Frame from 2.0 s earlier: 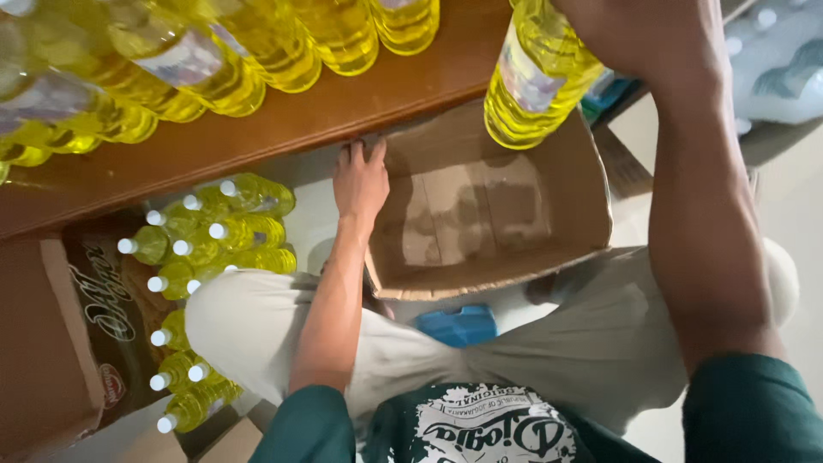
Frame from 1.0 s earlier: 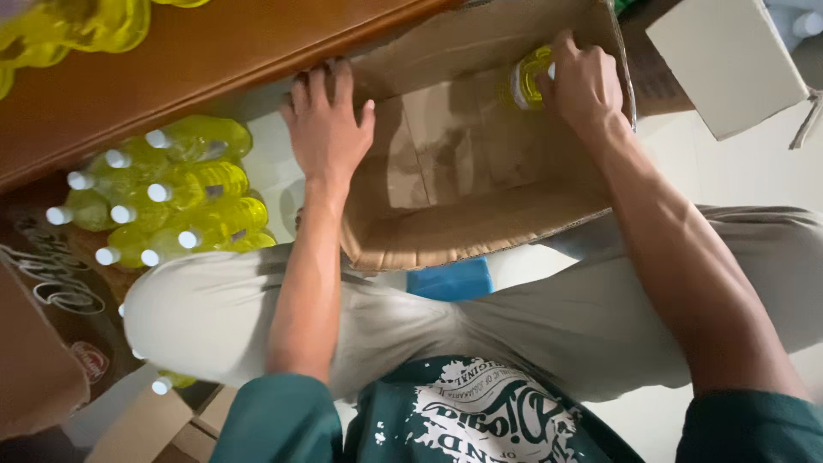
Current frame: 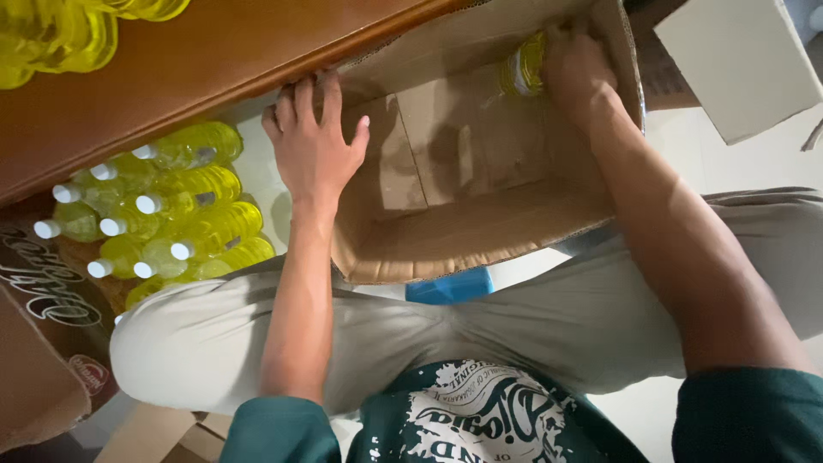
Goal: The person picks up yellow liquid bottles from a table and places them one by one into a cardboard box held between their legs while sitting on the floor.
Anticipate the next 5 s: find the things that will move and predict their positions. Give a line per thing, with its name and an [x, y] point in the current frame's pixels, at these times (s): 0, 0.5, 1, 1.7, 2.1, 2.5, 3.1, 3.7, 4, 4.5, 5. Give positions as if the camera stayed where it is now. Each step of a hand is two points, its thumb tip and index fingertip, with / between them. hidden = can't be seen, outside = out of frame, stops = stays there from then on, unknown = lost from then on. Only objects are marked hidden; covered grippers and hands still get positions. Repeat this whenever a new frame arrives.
yellow liquid bottle with white cap: hidden hidden outside outside outside outside [584, 139] [542, 120] [537, 118] [526, 127] [530, 127]
left hand: [361, 119]/[327, 75] [363, 120]/[323, 69] [384, 129]/[342, 83] [427, 21]/outside [426, 24]/outside [428, 26]/outside [487, 174]/[466, 152] [481, 239]/[507, 234] [484, 244]/[506, 245] [498, 241]/[516, 240] [501, 240]/[518, 239]
right hand: [563, 62]/[548, 51] [556, 63]/[568, 44] outside unknown

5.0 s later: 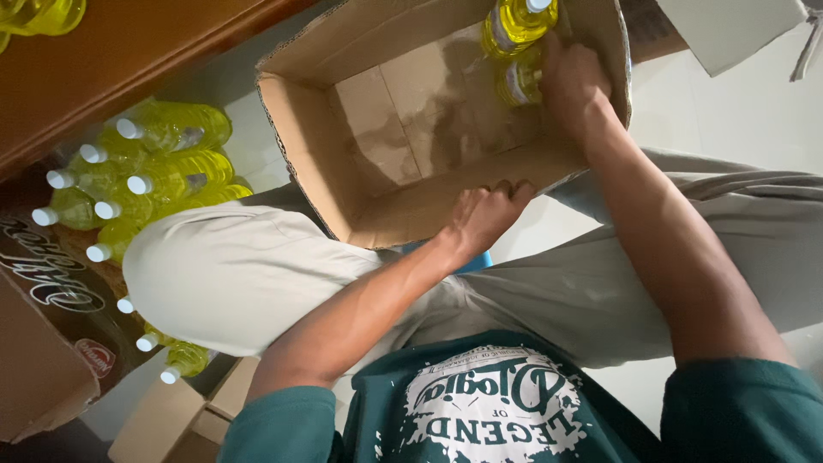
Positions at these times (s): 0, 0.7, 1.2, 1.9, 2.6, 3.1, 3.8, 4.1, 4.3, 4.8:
yellow liquid bottle with white cap: outside outside outside outside outside outside [558, 36] [553, 87] [551, 96] [547, 116]
left hand: [497, 198]/[514, 194] [491, 202]/[517, 196] [523, 219]/[527, 183] outside outside outside [438, 84]/[406, 27] [524, 219]/[515, 167] [516, 217]/[537, 180] [500, 199]/[534, 181]
right hand: [548, 80]/[548, 47] [553, 91]/[553, 53] [510, 61]/[515, 37] outside outside outside outside [595, 57]/[611, 30] [588, 73]/[609, 59] [576, 87]/[593, 72]

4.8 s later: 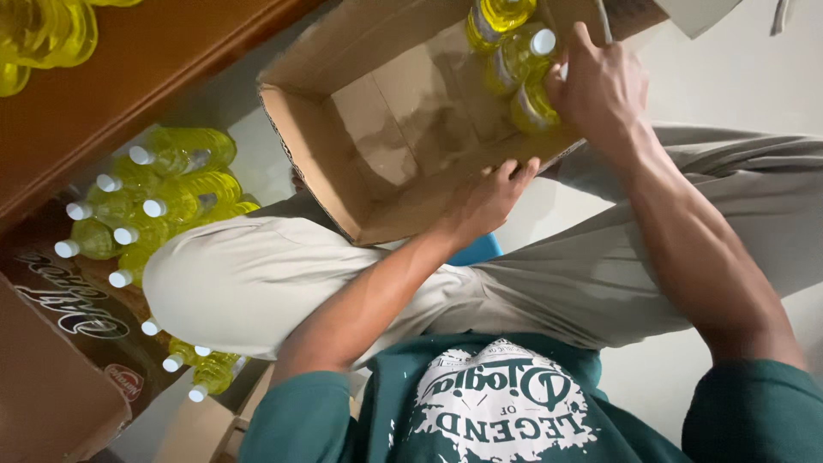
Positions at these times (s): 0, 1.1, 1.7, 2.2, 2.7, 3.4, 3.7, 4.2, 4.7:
yellow liquid bottle with white cap: [536, 103] [523, 116] [523, 110] [521, 109] [524, 115] stops
left hand: [499, 186]/[531, 165] [482, 197]/[529, 172] [492, 194]/[530, 169] [482, 194]/[525, 170] [499, 193]/[520, 179] [340, 110]/[310, 58] [259, 54]/[219, 16] [242, 39]/[204, 17] [246, 32]/[212, 18]
right hand: [560, 69]/[574, 53] [545, 111]/[530, 95] [550, 98]/[544, 86] [545, 102]/[543, 90] [522, 80]/[530, 91] [378, 29]/outside outside outside outside

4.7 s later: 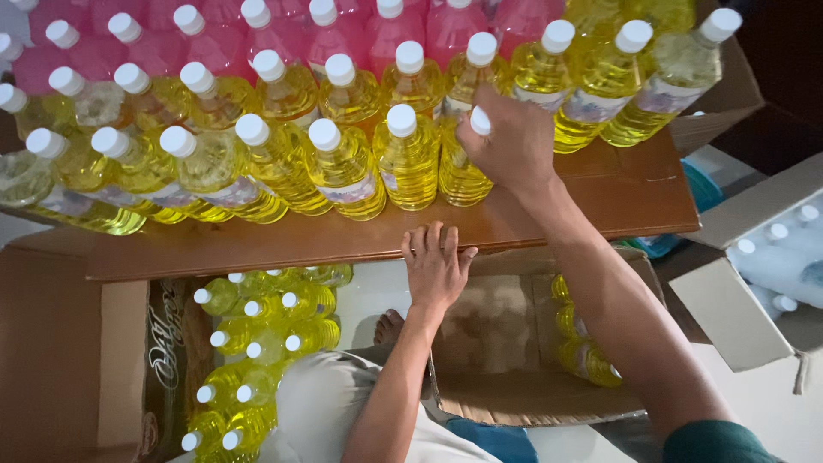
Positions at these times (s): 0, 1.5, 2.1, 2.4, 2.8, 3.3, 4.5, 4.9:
yellow liquid bottle with white cap: [467, 162] [569, 295] [555, 289] [554, 283] [545, 282] [531, 283] [548, 284] [548, 284]
left hand: [472, 248]/[451, 231] [516, 268]/[516, 249] [501, 270]/[520, 249] [493, 275]/[518, 248] [496, 280]/[519, 249] [503, 279]/[518, 250] [531, 287]/[534, 270] [546, 254]/[533, 231]
right hand: [468, 117]/[486, 113] [592, 303]/[591, 287] [577, 294]/[566, 284] [569, 277]/[577, 265] [559, 287]/[552, 277] [545, 283]/[548, 273] [576, 285]/[574, 271] [588, 274]/[590, 261]

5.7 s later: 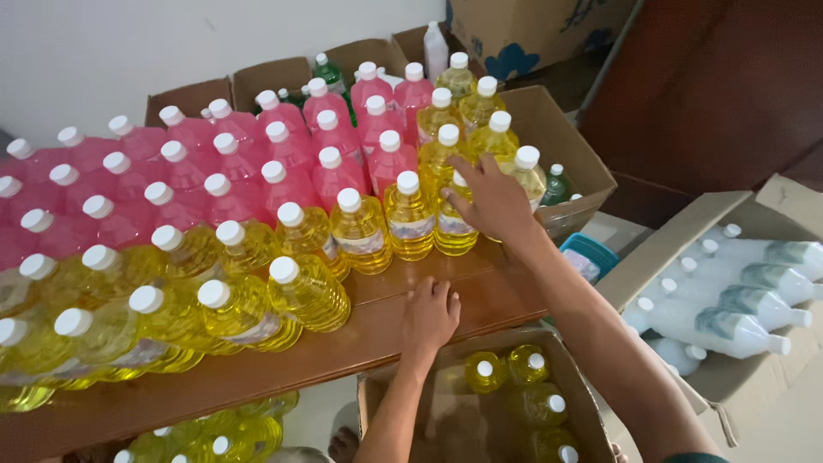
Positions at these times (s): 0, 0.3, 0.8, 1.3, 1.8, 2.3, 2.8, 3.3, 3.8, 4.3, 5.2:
yellow liquid bottle with white cap: [455, 216] [456, 219] [467, 240] [521, 342] [537, 445] [500, 432] [497, 416] [495, 417] [491, 418] [488, 424] [496, 417]
left hand: [457, 294]/[449, 287] [456, 294]/[447, 289] [452, 294]/[447, 288] [460, 314]/[450, 294] [463, 405]/[456, 357] outside/[458, 431] outside outside outside outside outside
right hand: [451, 191]/[451, 162] [446, 183]/[454, 173] [465, 199]/[479, 198] [520, 290]/[537, 282] [533, 410]/[551, 398] [513, 412]/[522, 405] [504, 404]/[513, 401] [501, 420]/[509, 404] [492, 420]/[501, 407] [483, 427]/[495, 415] [496, 420]/[500, 406]

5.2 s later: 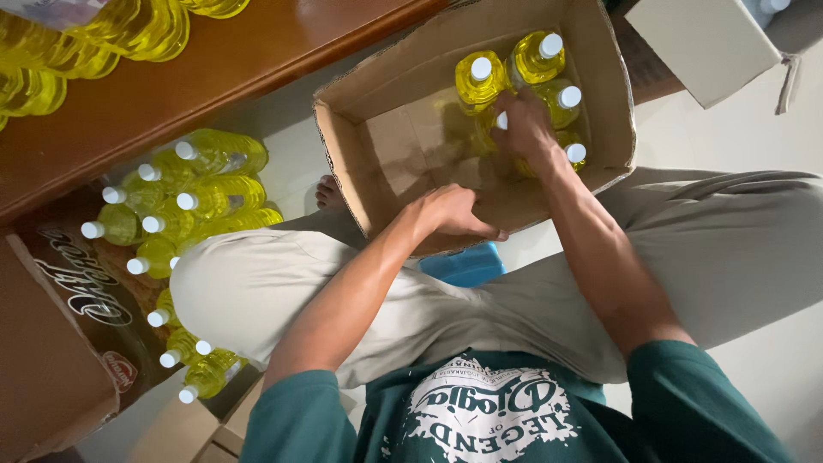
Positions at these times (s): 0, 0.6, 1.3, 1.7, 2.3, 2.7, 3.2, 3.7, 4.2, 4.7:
yellow liquid bottle with white cap: [492, 127] [484, 134] [485, 126] [483, 132] [475, 134] [486, 127] stops
left hand: [500, 242]/[471, 221] [498, 242]/[469, 220] [497, 233]/[467, 229] [496, 229]/[465, 233] [501, 237]/[469, 230] [464, 35]/[448, 12] outside outside outside outside
right hand: [494, 129]/[499, 112] [483, 142]/[490, 122] [479, 129]/[495, 110] [469, 116]/[479, 108] [474, 140]/[474, 129] [500, 17]/[515, 4] outside outside outside outside

